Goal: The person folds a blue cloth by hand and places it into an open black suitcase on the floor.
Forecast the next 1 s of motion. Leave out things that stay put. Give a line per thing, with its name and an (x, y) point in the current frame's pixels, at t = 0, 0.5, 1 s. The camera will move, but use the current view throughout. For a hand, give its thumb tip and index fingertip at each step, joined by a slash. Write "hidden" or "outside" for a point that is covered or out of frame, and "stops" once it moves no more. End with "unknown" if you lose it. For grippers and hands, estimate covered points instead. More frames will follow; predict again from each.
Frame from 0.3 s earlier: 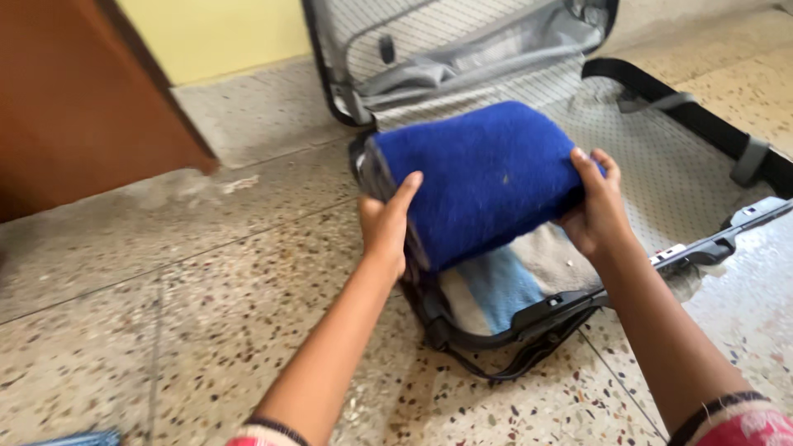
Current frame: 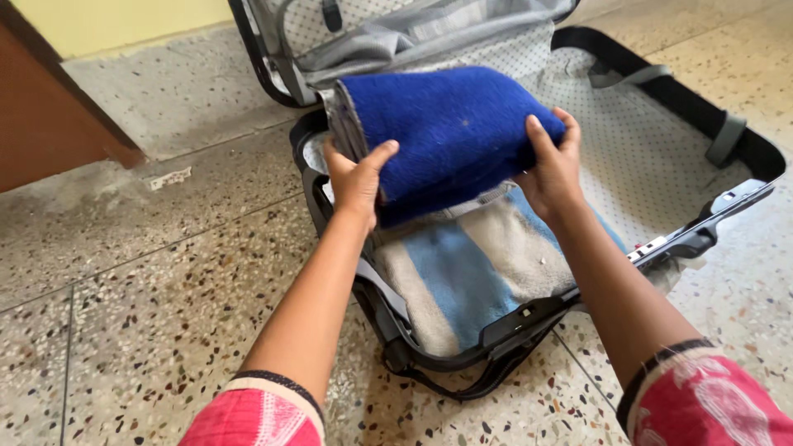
folded dark blue cloth: (444, 136) (428, 165) (427, 165)
left hand: (396, 147)/(351, 128) (387, 189)/(333, 153) (426, 206)/(411, 169)
right hand: (533, 123)/(551, 110) (487, 173)/(520, 161) (440, 203)/(439, 167)

